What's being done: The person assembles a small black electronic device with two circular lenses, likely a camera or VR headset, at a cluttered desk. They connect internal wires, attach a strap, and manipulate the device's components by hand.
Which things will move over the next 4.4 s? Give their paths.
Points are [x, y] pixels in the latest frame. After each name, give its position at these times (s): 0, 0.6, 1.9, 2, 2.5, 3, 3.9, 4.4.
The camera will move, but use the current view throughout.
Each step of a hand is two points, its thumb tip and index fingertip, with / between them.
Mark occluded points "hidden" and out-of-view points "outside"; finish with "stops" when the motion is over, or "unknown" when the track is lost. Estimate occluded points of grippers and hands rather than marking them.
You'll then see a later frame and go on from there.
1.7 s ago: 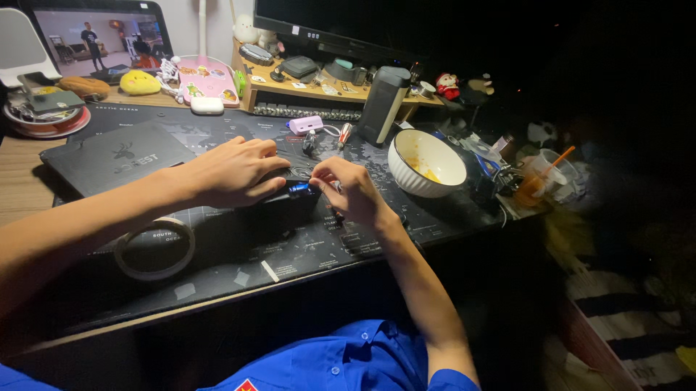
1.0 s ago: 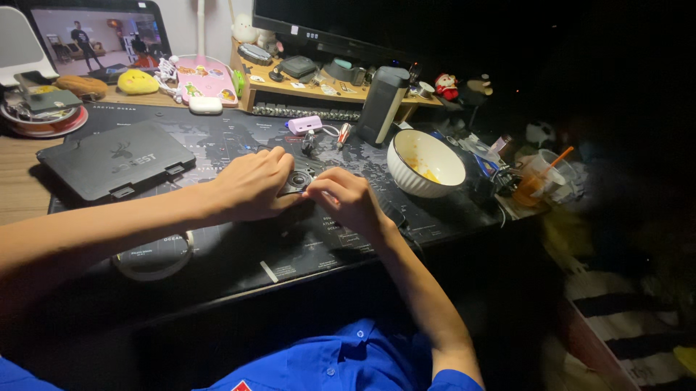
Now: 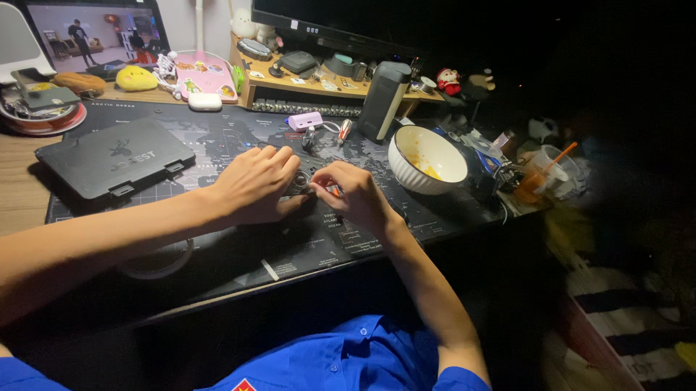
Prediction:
left hand: [304, 201]/[286, 172] [299, 205]/[288, 174] [298, 207]/[286, 175] [290, 205]/[284, 175] [291, 204]/[281, 175] [290, 206]/[284, 177] [288, 203]/[286, 181] [286, 200]/[282, 184]

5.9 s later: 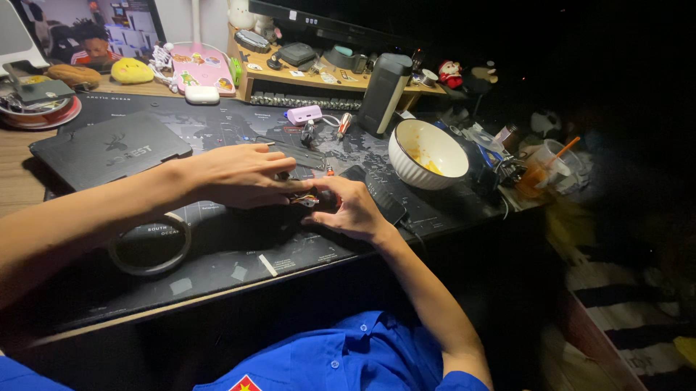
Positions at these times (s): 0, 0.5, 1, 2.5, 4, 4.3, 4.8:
small black electronic device with two round lenses: [296, 194] [296, 196] [296, 196] [295, 154] [302, 169] stops
left hand: [285, 204]/[288, 191] [288, 204]/[298, 190] [292, 202]/[295, 191] [305, 172]/[291, 156] [271, 156]/[273, 135] [274, 156]/[273, 136] [276, 152]/[274, 140]
right hand: [312, 218]/[307, 186] [311, 217]/[307, 184] [312, 217]/[311, 184] [314, 165]/[322, 124] [313, 192]/[311, 151] [314, 191]/[309, 152] [311, 193]/[304, 153]

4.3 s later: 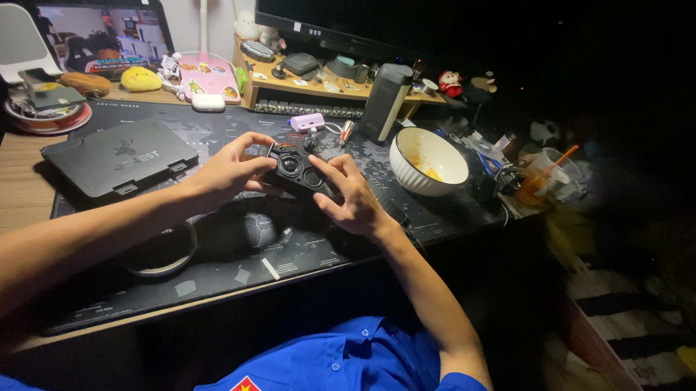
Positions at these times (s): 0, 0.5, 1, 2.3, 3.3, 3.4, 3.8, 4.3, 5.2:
left hand: [277, 163]/[276, 143] [280, 159]/[277, 146] [276, 157]/[276, 148] [287, 186]/[287, 151] [283, 168]/[287, 154] [283, 168]/[287, 155] [282, 171]/[285, 156] [284, 170]/[288, 156] [285, 173]/[291, 147]

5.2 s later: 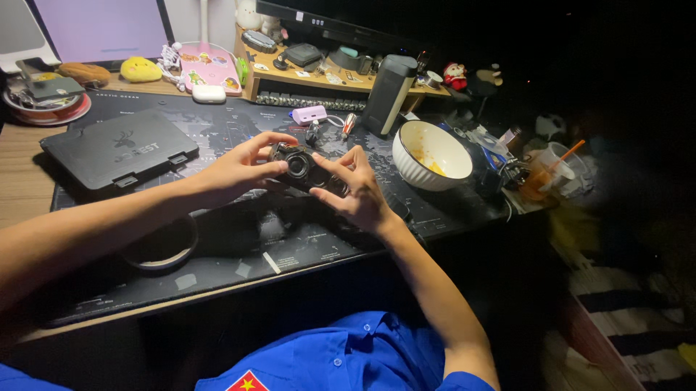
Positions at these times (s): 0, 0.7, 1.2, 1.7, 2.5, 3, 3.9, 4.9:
left hand: [286, 167]/[293, 140] [290, 177]/[295, 143] [287, 160]/[294, 145] [276, 159]/[294, 144] [288, 185]/[296, 141] [290, 189]/[296, 144] [276, 188]/[292, 141] [289, 195]/[290, 151]
right hand: [315, 191]/[317, 154] [317, 194]/[317, 154] [322, 196]/[324, 157] [320, 192]/[319, 156] [317, 191]/[315, 152] [314, 193]/[309, 155] [314, 195]/[314, 153] [330, 198]/[327, 159]

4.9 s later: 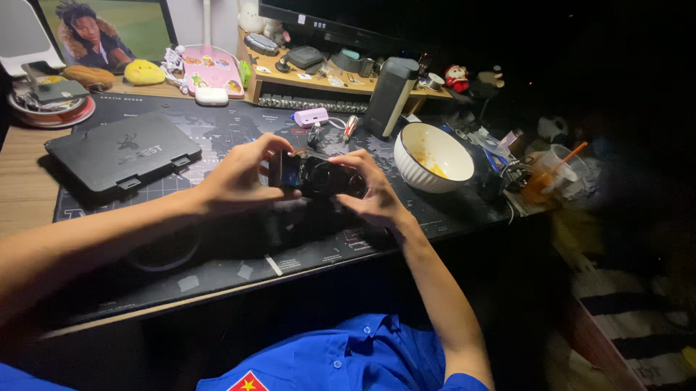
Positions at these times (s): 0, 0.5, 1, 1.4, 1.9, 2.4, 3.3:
small black electronic device with two round lenses: [318, 176] [318, 179] [316, 174] [316, 174] [312, 176] [309, 176] [295, 185]
left hand: [291, 196]/[293, 152] [299, 199]/[311, 151] [286, 174]/[298, 151] [285, 170]/[290, 164] [281, 161]/[287, 161] [281, 160]/[286, 155] [278, 167]/[281, 165]
right hand: [332, 198]/[329, 159] [336, 197]/[331, 162] [334, 195]/[329, 159] [331, 194]/[328, 156] [329, 195]/[322, 158] [327, 193]/[317, 156] [310, 201]/[300, 165]

